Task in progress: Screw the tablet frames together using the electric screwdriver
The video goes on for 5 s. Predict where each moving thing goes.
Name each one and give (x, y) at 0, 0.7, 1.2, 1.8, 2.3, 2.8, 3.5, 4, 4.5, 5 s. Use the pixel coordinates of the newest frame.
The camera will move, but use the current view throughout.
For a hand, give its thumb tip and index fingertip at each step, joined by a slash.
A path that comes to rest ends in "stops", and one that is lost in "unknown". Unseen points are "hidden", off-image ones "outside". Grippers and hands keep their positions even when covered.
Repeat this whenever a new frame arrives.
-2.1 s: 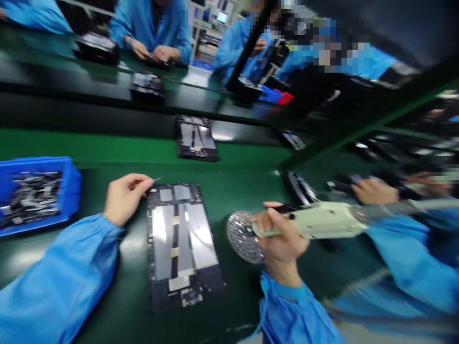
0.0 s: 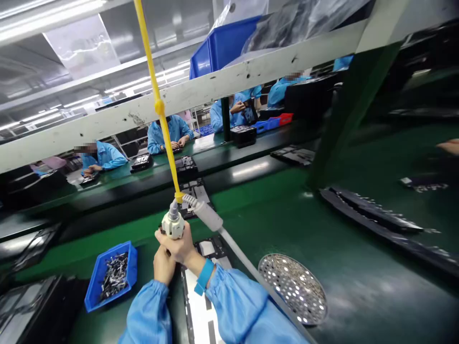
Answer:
cream electric screwdriver: (173, 223) (272, 217) (284, 257) (318, 253) (312, 252) (272, 263) (207, 280) (213, 284) (280, 278) (327, 250)
black tablet frame with silver battery: (207, 301) (160, 224) (145, 210) (132, 215) stops
black tablet frame with silver battery: (194, 195) (194, 195) (194, 195) (187, 205) (208, 272) stops
small metal bracket: hidden hidden hidden hidden hidden hidden hidden (218, 276) (222, 276) (214, 265)
right hand: (156, 233)/(161, 233) (213, 216)/(209, 212) (259, 260)/(252, 245) (282, 246)/(288, 257) (275, 247)/(279, 254) unknown

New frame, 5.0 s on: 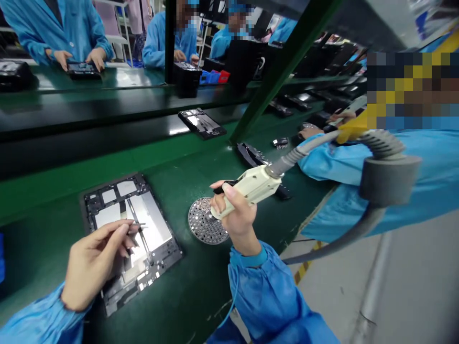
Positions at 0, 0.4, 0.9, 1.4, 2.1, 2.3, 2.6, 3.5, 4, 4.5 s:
cream electric screwdriver: (250, 189) (244, 188) (241, 190) (253, 196) (238, 198) (233, 201) (233, 201) (180, 204) (182, 207) (181, 208)
small metal bracket: (140, 226) (95, 207) (84, 197) (87, 196) (93, 196) (95, 191) (94, 198) (161, 233) (163, 241) (161, 242)
left hand: (129, 227)/(130, 224) (97, 209)/(87, 207) (82, 203)/(79, 200) (84, 198)/(81, 201) (90, 198)/(90, 199) (91, 195)/(90, 198) (87, 199)/(89, 200) (164, 246)/(162, 237) (158, 241)/(163, 245) (159, 242)/(163, 247)
right hand: (223, 185)/(218, 194) (218, 185)/(215, 195) (218, 187)/(212, 193) (224, 192)/(214, 195) (210, 194)/(201, 197) (206, 196)/(197, 199) (206, 196)/(198, 199) (157, 198)/(149, 207) (157, 204)/(148, 213) (156, 207)/(146, 215)

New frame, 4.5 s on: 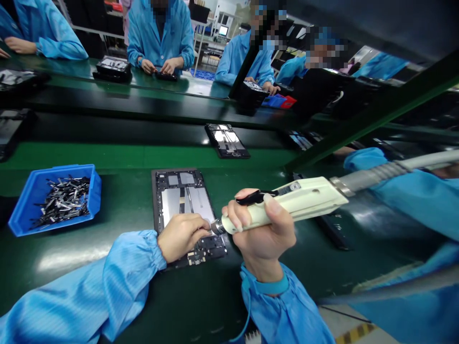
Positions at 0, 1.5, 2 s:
cream electric screwdriver: (293, 204) (164, 139) (159, 138)
small metal bracket: (210, 230) (162, 174) (160, 174)
left hand: (209, 230)/(209, 236) (157, 174)/(161, 175) (157, 175)/(161, 177)
right hand: (267, 195)/(240, 200) (143, 135)/(145, 146) (138, 137)/(144, 151)

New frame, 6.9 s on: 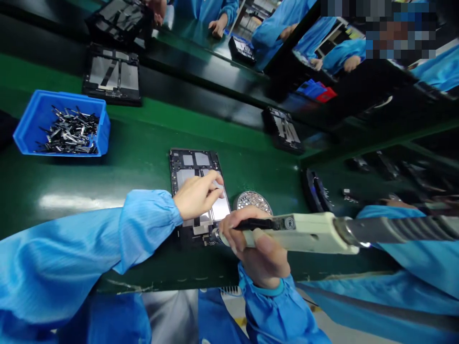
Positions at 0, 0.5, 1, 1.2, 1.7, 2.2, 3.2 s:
cream electric screwdriver: (298, 233) (345, 220) (381, 210) (372, 212) (350, 201) (347, 201) (205, 101)
small metal bracket: (222, 189) (214, 195) (212, 167) (199, 155) (188, 149) (182, 138) (175, 151)
left hand: (216, 191)/(220, 187) (213, 195)/(212, 198) (214, 166)/(199, 170) (200, 155)/(191, 154) (193, 149)/(179, 143) (179, 136)/(170, 138) (171, 152)/(167, 155)

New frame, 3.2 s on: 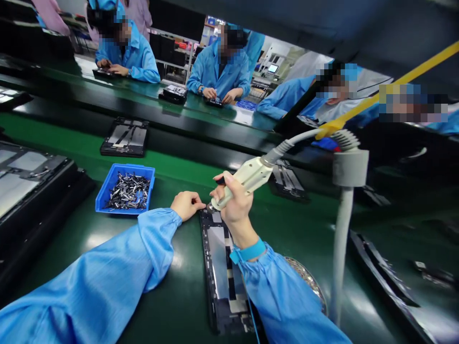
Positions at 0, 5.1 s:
cream electric screwdriver: (244, 182) (362, 303)
left hand: (203, 206)/(200, 209) (143, 167)/(130, 174)
right hand: (224, 173)/(218, 181) (322, 291)/(284, 273)

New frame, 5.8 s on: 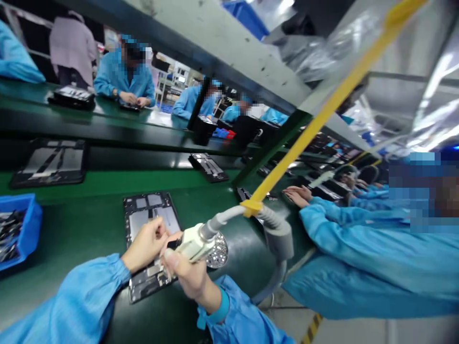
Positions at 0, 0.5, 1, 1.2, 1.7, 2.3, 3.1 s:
cream electric screwdriver: (194, 244) (264, 221) (248, 221) (248, 221) (247, 226) (221, 201) (134, 169)
small metal bracket: hidden (168, 236) (159, 227) (151, 217) (134, 197) stops
left hand: (173, 236)/(159, 238) (177, 225)/(162, 232) (161, 226)/(153, 228) (157, 223)/(150, 222) (132, 201)/(132, 199) (130, 201)/(127, 203) (131, 202)/(131, 205)
right hand: (166, 254)/(167, 255) (248, 213)/(233, 218) (231, 215)/(228, 232) (229, 216)/(226, 229) (232, 221)/(224, 224) (201, 197)/(191, 203) (116, 164)/(120, 175)

